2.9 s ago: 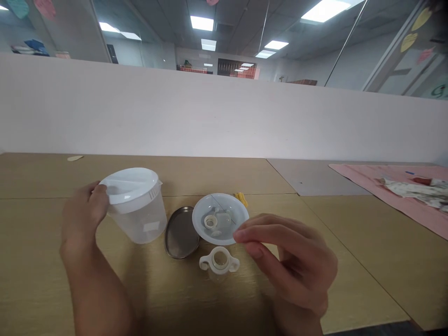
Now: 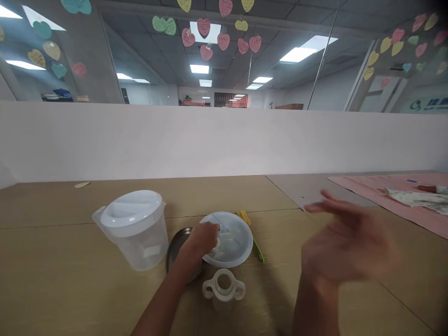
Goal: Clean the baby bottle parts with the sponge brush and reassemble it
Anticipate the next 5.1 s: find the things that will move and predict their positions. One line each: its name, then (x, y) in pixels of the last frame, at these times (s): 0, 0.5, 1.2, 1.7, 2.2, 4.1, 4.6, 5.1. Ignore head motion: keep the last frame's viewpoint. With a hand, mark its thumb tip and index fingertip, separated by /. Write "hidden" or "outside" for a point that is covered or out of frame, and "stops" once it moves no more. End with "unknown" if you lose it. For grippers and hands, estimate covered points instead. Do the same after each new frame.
yellow sponge brush with green handle: (251, 233) (252, 233) (246, 200) (233, 200) (231, 200) (253, 224) (250, 219) (257, 214)
bottle straw with white disc and weight: (220, 233) (220, 226) (219, 214) (201, 202) (198, 199) (170, 260) stops
clear bottle cap: (227, 243) (227, 243) (227, 243) (227, 243) (227, 243) (228, 238) (219, 221) (218, 216)
right hand: (355, 217)/(311, 205) (256, 229)/(259, 232) (257, 207)/(255, 214) (248, 208)/(247, 220) (247, 209)/(245, 219) (265, 220)/(263, 227) (262, 221)/(262, 226) (271, 197)/(269, 213)

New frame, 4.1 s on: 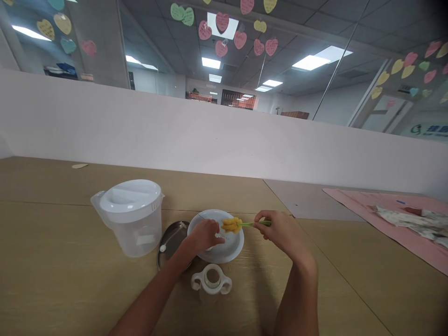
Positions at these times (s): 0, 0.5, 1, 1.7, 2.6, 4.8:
yellow sponge brush with green handle: (246, 225) (245, 220) (254, 215) (264, 214) (262, 211) (289, 207)
clear bottle cap: (220, 235) (214, 218) (215, 213) (212, 215) (211, 209) (181, 240)
left hand: (224, 239)/(222, 237) (216, 224)/(221, 205) (222, 226)/(223, 203) (221, 228)/(220, 205) (220, 227)/(215, 202) unknown
right hand: (258, 223)/(256, 228) (256, 223)/(255, 228) (268, 202)/(264, 216) (287, 196)/(271, 211) (287, 195)/(269, 210) (316, 196)/(302, 212)

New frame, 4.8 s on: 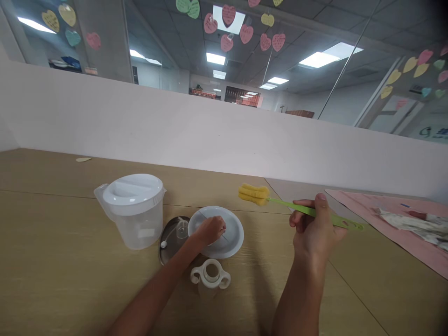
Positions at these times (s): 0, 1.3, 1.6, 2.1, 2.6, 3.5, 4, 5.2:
yellow sponge brush with green handle: (290, 205) (262, 198) (255, 197) (256, 200) (252, 204) (253, 205) (229, 210) (224, 210)
clear silicone nipple: hidden (215, 199) (213, 198) (194, 210) (186, 226) (173, 252) hidden hidden
white bottle collar ring: (207, 237) (207, 237) (207, 237) (207, 237) (207, 237) (206, 238) (192, 224) (177, 226)
right hand: (319, 194)/(304, 210) (271, 187)/(258, 199) (264, 187)/(252, 198) (268, 186)/(256, 200) (259, 189)/(252, 204) (263, 189)/(254, 203) (245, 190)/(236, 204) (247, 189)/(234, 205)

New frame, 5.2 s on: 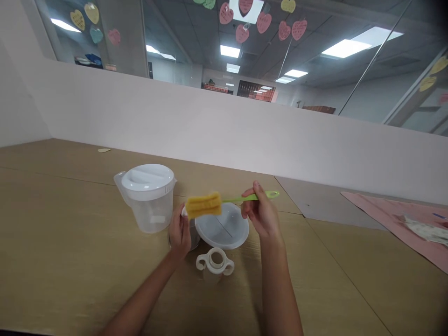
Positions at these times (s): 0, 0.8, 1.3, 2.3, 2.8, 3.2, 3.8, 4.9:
yellow sponge brush with green handle: (230, 201) (246, 197) (248, 196) (250, 197) (251, 198) (250, 198) (253, 196) (257, 194)
white bottle collar ring: (186, 211) (186, 233) (184, 237) (181, 239) (182, 241) (184, 241) hidden (183, 234)
left hand: (185, 218)/(185, 206) (184, 221)/(189, 227) (183, 228)/(188, 232) (180, 227)/(185, 235) (179, 230)/(186, 235) (185, 236)/(188, 235) (204, 242)/(207, 236) unknown
right hand: (254, 182)/(241, 196) (268, 180)/(256, 192) (271, 181)/(260, 192) (272, 181)/(261, 193) (272, 181)/(261, 193) (271, 182)/(261, 193) (274, 181)/(263, 192) (280, 181)/(266, 193)

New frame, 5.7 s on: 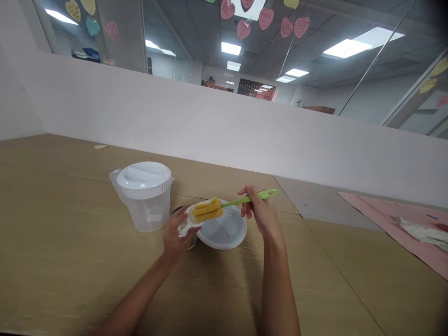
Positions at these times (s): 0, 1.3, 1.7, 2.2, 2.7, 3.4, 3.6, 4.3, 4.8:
yellow sponge brush with green handle: (232, 203) (258, 203) (246, 211) (239, 206) (232, 202) stops
baby bottle with white handles: (189, 222) (192, 230) (230, 281) (224, 269) stops
clear silicone nipple: (176, 247) (176, 247) (176, 247) (176, 247) hidden hidden hidden (180, 221) (188, 224)
thin wire straw brush: (222, 229) (222, 229) (222, 229) (222, 229) (222, 229) (219, 226) (219, 224) (225, 215) (224, 212)
left hand: (197, 226)/(188, 216) (201, 242)/(185, 224) (233, 302)/(230, 268) (225, 284)/(226, 252) (211, 264)/(211, 240) (186, 219)/(186, 223) (188, 222)/(185, 227) (181, 218)/(185, 214) (184, 221)/(188, 216)
right hand: (247, 184)/(239, 194) (252, 199)/(251, 202) (247, 220)/(240, 215) unknown

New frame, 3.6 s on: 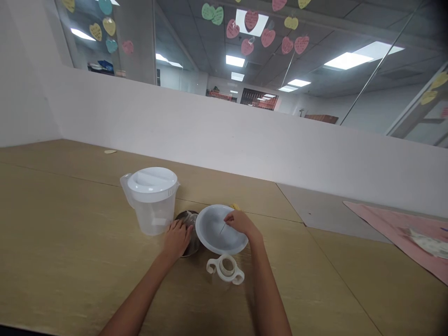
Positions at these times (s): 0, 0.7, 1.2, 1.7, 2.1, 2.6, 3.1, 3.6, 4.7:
clear silicone nipple: hidden (185, 225) (193, 227) (203, 242) (201, 234) stops
thin wire straw brush: (223, 228) (229, 219) (228, 215) (224, 212) (219, 209) (187, 226) (201, 216) (208, 203) (199, 211)
left hand: (192, 226)/(189, 231) (186, 221)/(189, 218) (189, 224)/(193, 219) (199, 239)/(207, 233) (200, 237)/(207, 231) (205, 237)/(209, 235) stops
right hand: (229, 223)/(223, 222) (231, 210)/(227, 210) (230, 206)/(225, 194) (228, 207)/(224, 198) (221, 210)/(218, 207) (206, 229)/(200, 229) (205, 219)/(204, 217) (206, 217)/(206, 216) (203, 223)/(200, 224)

